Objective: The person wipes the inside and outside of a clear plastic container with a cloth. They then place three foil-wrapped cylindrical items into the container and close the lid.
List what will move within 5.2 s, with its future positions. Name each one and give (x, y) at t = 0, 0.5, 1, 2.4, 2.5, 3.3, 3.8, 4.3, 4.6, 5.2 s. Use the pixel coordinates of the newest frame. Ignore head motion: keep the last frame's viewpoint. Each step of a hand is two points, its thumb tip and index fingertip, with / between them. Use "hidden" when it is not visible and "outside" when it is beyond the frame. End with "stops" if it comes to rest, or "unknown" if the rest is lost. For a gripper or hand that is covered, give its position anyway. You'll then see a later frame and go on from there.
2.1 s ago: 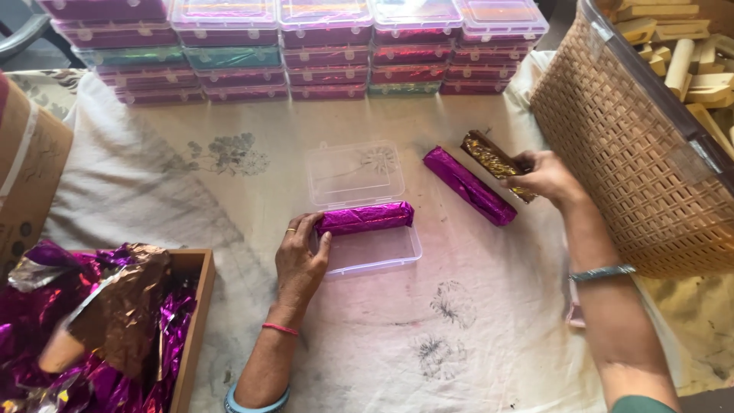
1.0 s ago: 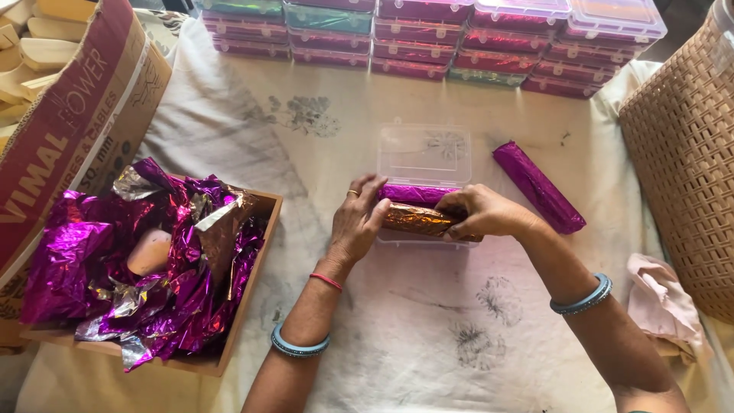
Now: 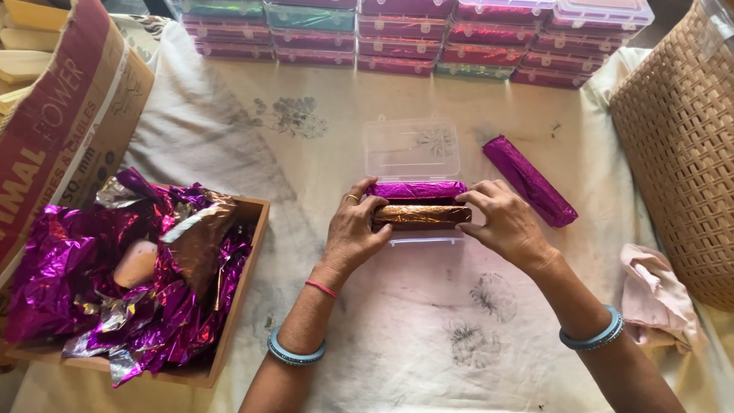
left hand: (386, 227)/(383, 206) (388, 227)/(379, 187) (387, 226)/(384, 183) (376, 206)/(367, 190) (376, 206)/(366, 190) (376, 204)/(368, 190) (381, 199)/(372, 191) (377, 206)/(368, 189) (374, 203)/(366, 179) (374, 206)/(370, 184)
right hand: (456, 227)/(456, 194) (460, 225)/(467, 197) (461, 221)/(471, 198) (464, 216)/(463, 204) (464, 216)/(463, 204) (465, 215)/(463, 203) (466, 214)/(463, 201) (466, 213)/(463, 201) (465, 215)/(463, 202) (467, 212)/(467, 198)

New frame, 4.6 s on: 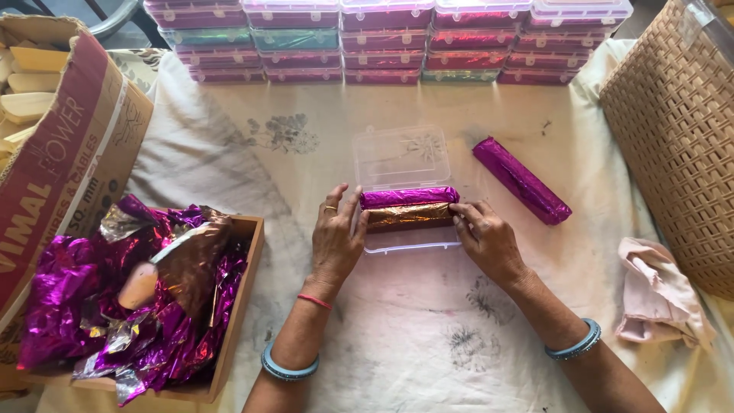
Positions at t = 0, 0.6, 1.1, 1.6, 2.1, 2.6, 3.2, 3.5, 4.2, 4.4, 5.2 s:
right hand: (456, 219)/(454, 207) (457, 217)/(458, 202) (458, 211)/(463, 194) (453, 212)/(453, 194) (455, 197)/(456, 192) (451, 193)/(456, 194) (452, 189)/(452, 195) (462, 186)/(465, 189) (497, 206)/(528, 164) (504, 200)/(525, 162) (511, 197)/(527, 185)

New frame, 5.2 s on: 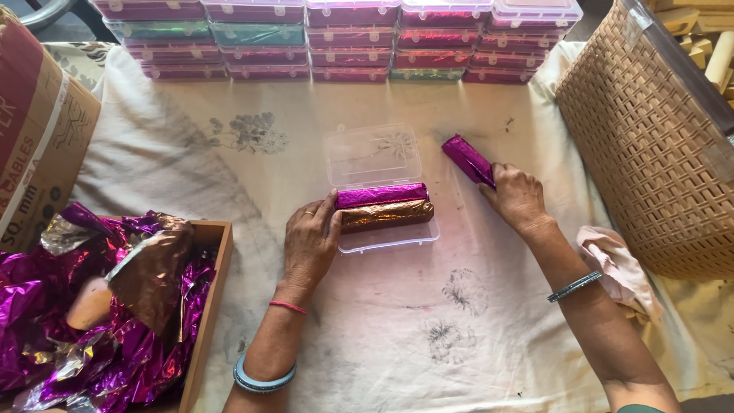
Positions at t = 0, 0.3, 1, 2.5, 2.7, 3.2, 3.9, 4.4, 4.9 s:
magenta foil-wrapped roll: (485, 173) (486, 173) (432, 166) (385, 224) (386, 227) (389, 229) (400, 231) stops
left hand: (339, 213)/(333, 190) (339, 213)/(333, 190) (339, 211)/(333, 187) (363, 238)/(364, 204) (365, 240)/(367, 217) (366, 242)/(365, 231) (367, 243)/(364, 235) (366, 243)/(361, 234) (359, 242)/(362, 235)
right hand: (482, 187)/(496, 175) (487, 184)/(497, 174) (443, 188)/(438, 167) (413, 234)/(401, 208) (414, 236)/(399, 209) (416, 237)/(401, 217) (443, 231)/(442, 226) (455, 229)/(449, 220) (447, 218)/(449, 219)

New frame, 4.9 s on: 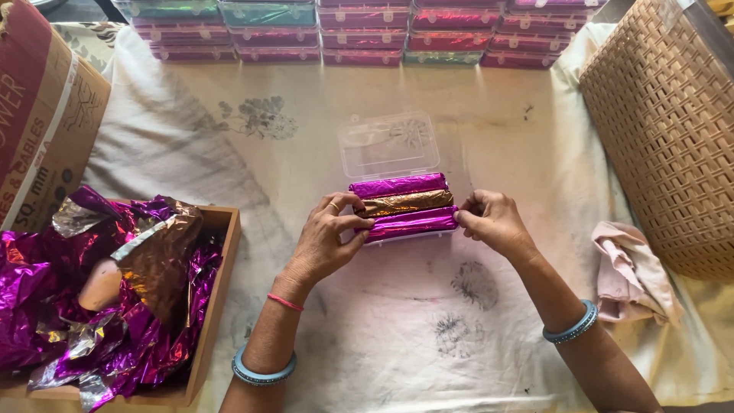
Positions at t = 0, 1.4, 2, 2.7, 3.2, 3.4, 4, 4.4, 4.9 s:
clear plastic container with hinged lid: (401, 205) (401, 205) (403, 207) (406, 205) (401, 206) (402, 205) (401, 205) (403, 206) (415, 192)
gold foil-wrapped roll: (405, 203) (405, 203) (405, 203) (405, 203) (405, 203) (405, 203) (405, 203) (405, 203) (415, 189)
magenta foil-wrapped roll: (409, 223) (408, 223) (407, 226) (411, 226) (406, 225) (407, 225) (406, 225) (407, 226) (417, 207)
magenta foil-wrapped roll: (398, 186) (398, 186) (398, 186) (398, 186) (398, 186) (398, 186) (398, 186) (398, 186) (413, 174)
left hand: (366, 235)/(369, 227) (361, 235)/(359, 226) (359, 228)/(348, 216) (367, 232)/(361, 226) (355, 229)/(350, 225) (359, 228)/(358, 223) (364, 230)/(359, 227) (361, 229)/(358, 229) (365, 198)/(366, 186)
right hand: (458, 212)/(460, 213) (456, 213)/(456, 211) (458, 214)/(457, 205) (459, 214)/(459, 209) (466, 201)/(462, 204) (461, 204)/(457, 207) (458, 208)/(455, 211) (452, 210)/(454, 197) (466, 203)/(472, 186)

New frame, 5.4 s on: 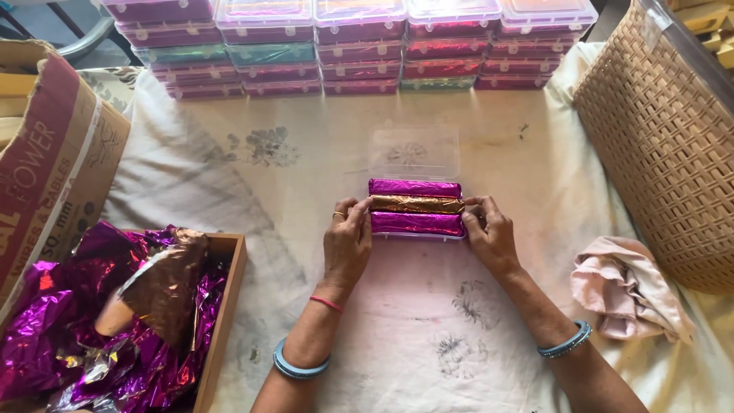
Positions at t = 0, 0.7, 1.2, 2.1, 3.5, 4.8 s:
left hand: (368, 213)/(369, 196) (378, 216)/(368, 190) (377, 217)/(363, 193) (340, 200)/(350, 186) (363, 213)/(355, 195) (409, 241)/(376, 187)
right hand: (467, 212)/(467, 204) (456, 212)/(458, 193) (476, 168)/(481, 157) (480, 187)/(460, 186) (470, 209)/(467, 188) (473, 207)/(469, 186)

